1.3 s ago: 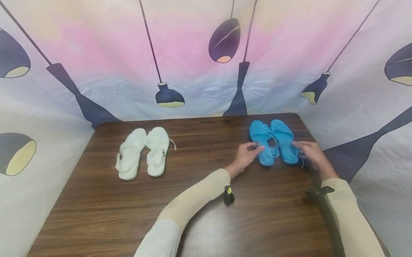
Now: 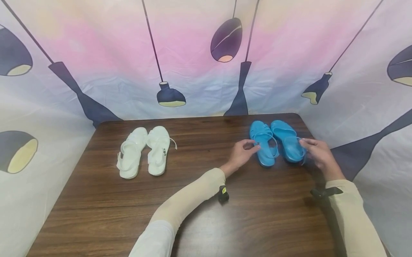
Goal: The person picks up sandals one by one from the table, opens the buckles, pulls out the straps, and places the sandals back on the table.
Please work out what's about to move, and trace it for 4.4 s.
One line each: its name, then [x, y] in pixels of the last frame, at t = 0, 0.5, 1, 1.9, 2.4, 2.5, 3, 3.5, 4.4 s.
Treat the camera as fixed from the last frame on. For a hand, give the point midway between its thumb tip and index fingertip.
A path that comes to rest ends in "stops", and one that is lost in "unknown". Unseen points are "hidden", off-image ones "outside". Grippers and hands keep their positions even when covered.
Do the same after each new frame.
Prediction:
blue jelly sandal: [288, 141] [296, 131] [278, 126] [239, 132] [220, 142] [217, 144] [208, 154] [207, 163] [206, 164]
left hand: [253, 144] [256, 136] [269, 132] [235, 140] [214, 150] [211, 153] [201, 162] [199, 166] [204, 162]
right hand: [298, 139] [305, 132] [289, 129] [246, 137] [224, 149] [220, 151] [211, 160] [209, 165] [212, 169]

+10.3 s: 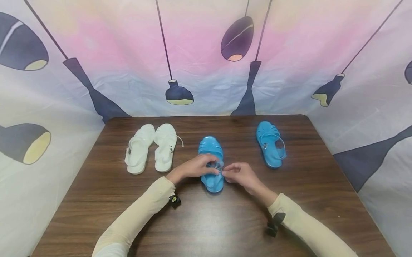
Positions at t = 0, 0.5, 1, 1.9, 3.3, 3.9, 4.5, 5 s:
left hand: [215, 170] [215, 171] [216, 171] [214, 174] [215, 169] [210, 163] stops
right hand: [217, 172] [217, 174] [218, 171] [215, 167] [229, 178] [212, 168] stops

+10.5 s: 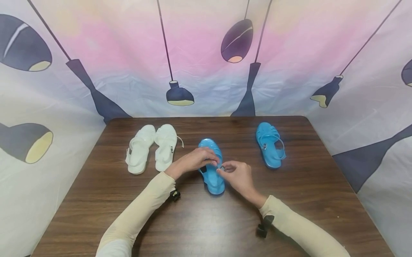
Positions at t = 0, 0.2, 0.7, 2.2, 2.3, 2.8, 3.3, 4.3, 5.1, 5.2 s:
blue jelly sandal: [212, 166] [213, 166] [212, 166] [212, 169] [213, 169] [212, 169] [212, 169] [212, 168] [225, 155] [228, 153]
left hand: [213, 165] [213, 165] [213, 167] [220, 161] [220, 161] [202, 160] [199, 171] [204, 179] [216, 164] [220, 162]
right hand: [214, 169] [215, 169] [214, 169] [219, 168] [221, 167] [218, 169] [213, 174] [214, 173] [229, 160] [233, 158]

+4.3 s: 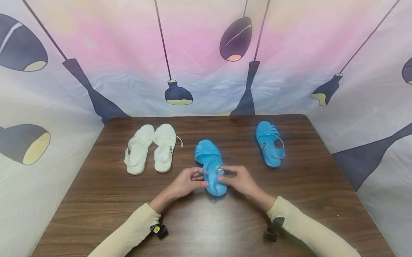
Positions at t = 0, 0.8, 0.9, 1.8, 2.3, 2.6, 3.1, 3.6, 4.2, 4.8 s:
blue jelly sandal: [212, 168] [224, 155] [228, 152] [264, 138] [286, 133] [292, 133] [295, 135] [295, 139] [293, 142] [293, 143]
left hand: [204, 179] [216, 164] [219, 161] [248, 145] [253, 147] [258, 149] [262, 153] stops
right hand: [214, 173] [229, 160] [233, 157] [270, 140] [294, 139] [297, 139] [299, 139] [301, 143] [298, 146] [298, 147]

